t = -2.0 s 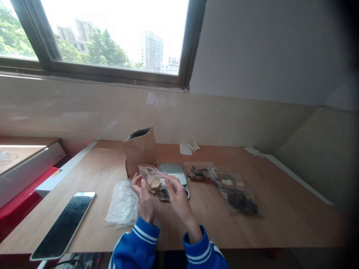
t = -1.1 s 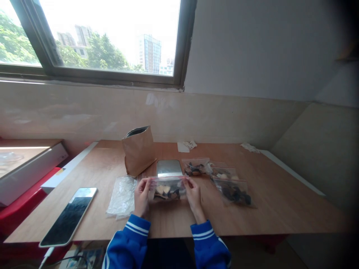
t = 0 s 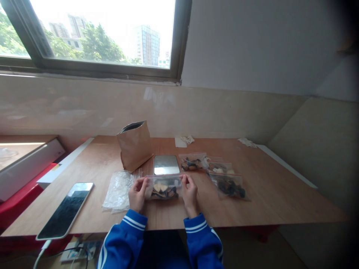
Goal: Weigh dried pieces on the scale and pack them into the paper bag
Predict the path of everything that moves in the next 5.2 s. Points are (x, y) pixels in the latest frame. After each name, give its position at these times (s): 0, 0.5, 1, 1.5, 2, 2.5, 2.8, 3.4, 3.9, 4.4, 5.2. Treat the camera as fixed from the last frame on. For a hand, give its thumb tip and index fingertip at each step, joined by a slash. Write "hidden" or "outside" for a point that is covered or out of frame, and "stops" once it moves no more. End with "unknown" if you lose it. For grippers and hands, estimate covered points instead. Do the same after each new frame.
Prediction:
left hand: (148, 181)/(148, 180) (149, 181)/(148, 180) (150, 181)/(149, 180) (151, 182)/(152, 180) (153, 182)/(153, 180) (156, 184)/(156, 183) (156, 184)/(156, 184) (159, 186)/(160, 185) (158, 184)/(159, 184) (158, 184)/(158, 184) (160, 186)/(160, 187)
right hand: (185, 177)/(180, 179) (181, 179)/(180, 178) (181, 179)/(180, 179) (178, 180)/(177, 177) (178, 180)/(177, 181) (175, 182)/(174, 179) (175, 181)/(174, 181) (171, 184)/(170, 184) (171, 183)/(169, 180) (170, 184)/(170, 185) (167, 186)/(167, 189)

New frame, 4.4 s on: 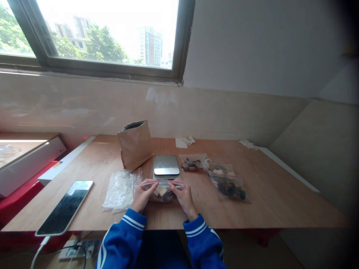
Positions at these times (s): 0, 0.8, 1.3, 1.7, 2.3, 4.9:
clear zip bag of dried pieces: (163, 191) (163, 193) (163, 194) (164, 192) (166, 187) (199, 170)
brown paper bag with red label: (135, 146) (135, 146) (135, 146) (135, 146) (135, 146) (147, 172)
left hand: (158, 184)/(158, 184) (160, 186)/(160, 186) (161, 188)/(161, 187) (162, 185)/(163, 185) (153, 176)/(157, 178) (131, 171)/(133, 163)
right hand: (169, 184)/(169, 185) (167, 185)/(167, 188) (164, 187)/(163, 188) (166, 184)/(167, 187) (177, 175)/(173, 177) unknown

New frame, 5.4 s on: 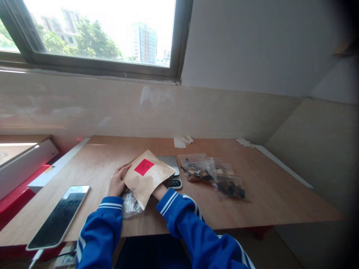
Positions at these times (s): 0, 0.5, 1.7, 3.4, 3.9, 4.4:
brown paper bag with red label: (146, 176) (144, 172) (140, 158) (147, 170) (148, 174) (144, 170)

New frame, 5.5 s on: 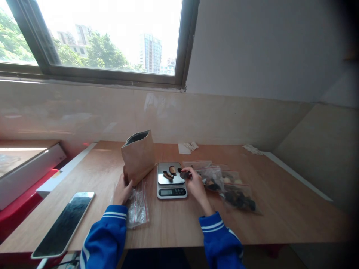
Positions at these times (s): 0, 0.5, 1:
bunch of dark dried pieces: (184, 175) (178, 176) (184, 163)
right hand: (187, 177)/(181, 171) (185, 176)/(175, 169) (179, 164)/(176, 160)

